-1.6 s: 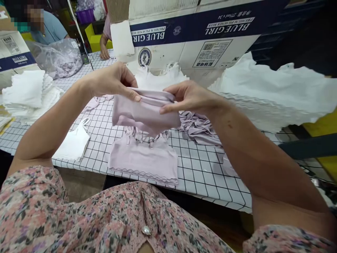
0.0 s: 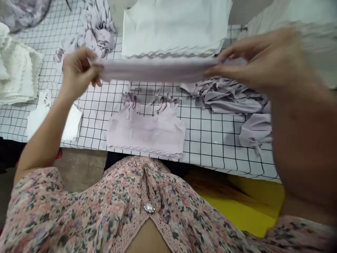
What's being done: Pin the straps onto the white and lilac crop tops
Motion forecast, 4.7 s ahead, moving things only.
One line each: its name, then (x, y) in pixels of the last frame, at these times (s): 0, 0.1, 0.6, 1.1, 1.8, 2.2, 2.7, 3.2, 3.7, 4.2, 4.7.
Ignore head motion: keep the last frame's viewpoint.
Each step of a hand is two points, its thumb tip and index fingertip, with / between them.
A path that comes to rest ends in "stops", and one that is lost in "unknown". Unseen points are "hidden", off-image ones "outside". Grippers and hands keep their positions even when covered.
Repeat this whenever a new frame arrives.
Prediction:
lilac crop top: (155, 70) (152, 93) (149, 123) (151, 131) (149, 134) (149, 137) (147, 134) (146, 135) (147, 136) (150, 135) (152, 136)
left hand: (107, 65)/(100, 62) (113, 87)/(108, 87) (109, 132)/(116, 131) (127, 138)/(131, 125) (136, 104)/(133, 104) (135, 107)/(134, 106) (132, 97)/(134, 95) (138, 99)/(134, 103) (140, 106)/(134, 108) (133, 118)/(132, 115) (134, 125)/(130, 126)
right hand: (202, 64)/(209, 62) (186, 90)/(198, 88) (187, 134)/(185, 137) (166, 151)/(170, 131) (135, 92)/(141, 98) (143, 78)/(141, 83) (142, 71)/(136, 74) (135, 97)/(130, 100) (140, 99)/(133, 102) (138, 108)/(139, 110) (131, 119)/(132, 121)

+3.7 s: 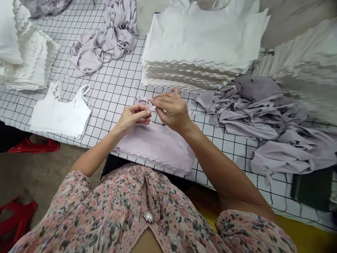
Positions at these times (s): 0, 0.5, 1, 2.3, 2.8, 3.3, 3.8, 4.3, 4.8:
lilac crop top: (155, 144) (158, 143) (159, 145) (158, 149) (159, 145) (160, 145) (157, 139) (157, 139) (152, 136)
left hand: (155, 112)/(147, 114) (144, 123)/(143, 120) (142, 130)/(137, 131) (142, 130)/(140, 132) (142, 130)/(139, 132) (139, 131)/(134, 128) (143, 145)/(140, 122) (158, 119)/(161, 113) (172, 97)/(179, 93)
right hand: (155, 104)/(145, 106) (152, 113)/(152, 116) (141, 123)/(142, 125) (141, 128)/(143, 130) (142, 123)/(148, 125) (140, 95)/(146, 98) (154, 156)/(164, 135) (191, 111)/(189, 111) (184, 100)/(183, 101)

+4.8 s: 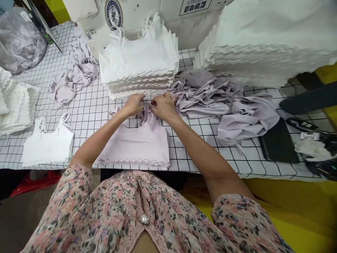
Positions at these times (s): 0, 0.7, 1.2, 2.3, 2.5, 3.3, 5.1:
lilac crop top: (137, 143) (138, 145) (138, 148) (139, 149) (139, 150) (139, 153) (137, 146)
left hand: (140, 106)/(145, 102) (142, 124)/(139, 127) (143, 128)/(139, 129) (142, 138)/(141, 139) (143, 138)/(141, 140) (143, 139)/(142, 141) (144, 139)/(141, 136)
right hand: (151, 106)/(151, 107) (159, 107)/(160, 108) (145, 125)/(139, 119) (143, 132)/(144, 134) (142, 135)/(143, 137) (141, 139)/(142, 140) (142, 114)/(151, 116)

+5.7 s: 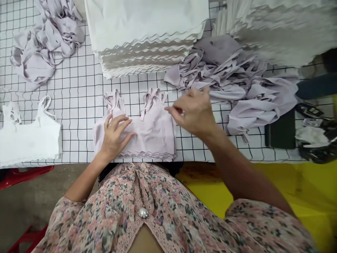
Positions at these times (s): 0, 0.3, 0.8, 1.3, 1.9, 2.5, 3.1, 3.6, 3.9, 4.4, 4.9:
lilac crop top: (137, 134) (137, 135) (136, 144) (136, 144) (132, 144) (136, 138) (136, 138) (93, 111) (14, 22) (69, 80) (68, 89)
stack of lilac crop tops: (138, 155) (138, 155) (138, 155) (138, 155) (134, 157) (136, 153) (138, 154) (99, 128) (31, 53) (76, 94) (74, 104)
left hand: (133, 133)/(132, 121) (125, 146)/(119, 127) (131, 141)/(124, 123) (127, 139)/(115, 122) (108, 141)/(101, 137) (107, 132)/(102, 135) (111, 135)/(108, 135) (50, 113)/(52, 116) outside (55, 94)/(50, 95) (58, 101)/(53, 98)
right hand: (164, 107)/(173, 115) (170, 135)/(177, 144) (136, 142)/(139, 122) (160, 141)/(170, 124) (159, 137)/(168, 138) (158, 134)/(165, 131) (158, 139)/(164, 136) (127, 102)/(126, 96) (64, 15)/(62, 6) (89, 70)/(93, 55) (82, 86)/(79, 68)

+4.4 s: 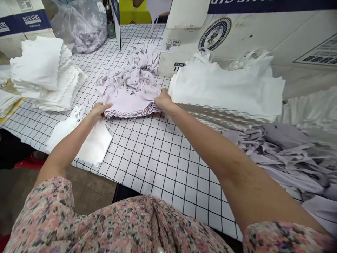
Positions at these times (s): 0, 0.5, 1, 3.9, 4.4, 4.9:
lilac crop top: (132, 100) (129, 107) (137, 104) stops
stack of lilac crop tops: (132, 112) (129, 120) (135, 118) stops
small bunch of crumpled lilac tops: (111, 81) (111, 81) (111, 81) (111, 81) (148, 73) (288, 44)
large heap of lilac tops: (287, 158) (287, 158) (287, 158) hidden hidden (316, 181)
left hand: (116, 106)/(110, 105) (116, 112)/(113, 108) (105, 103)/(99, 97) (119, 71)/(121, 66) unknown
right hand: (150, 99)/(158, 90) (144, 109)/(147, 96) (141, 125)/(143, 112) unknown

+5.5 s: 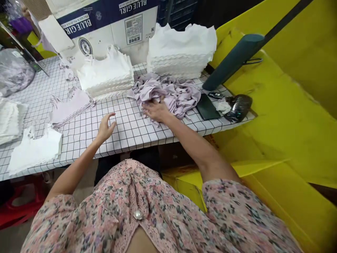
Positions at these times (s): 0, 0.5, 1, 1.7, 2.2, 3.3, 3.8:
large heap of lilac tops: (167, 98) (160, 100) stops
lilac crop top: hidden hidden hidden (155, 88) (121, 124) (125, 118) (118, 109)
left hand: (114, 122)/(116, 115) (106, 135)/(105, 130) (108, 135)/(109, 132) (108, 138)/(111, 136) (117, 128)/(112, 110) (110, 130)/(109, 136) (84, 96)/(98, 101)
right hand: (141, 114)/(140, 106) (147, 128)/(146, 123) (152, 118)/(151, 117) (152, 51)/(161, 59) (104, 98)/(114, 98) (120, 94)/(114, 112) unknown

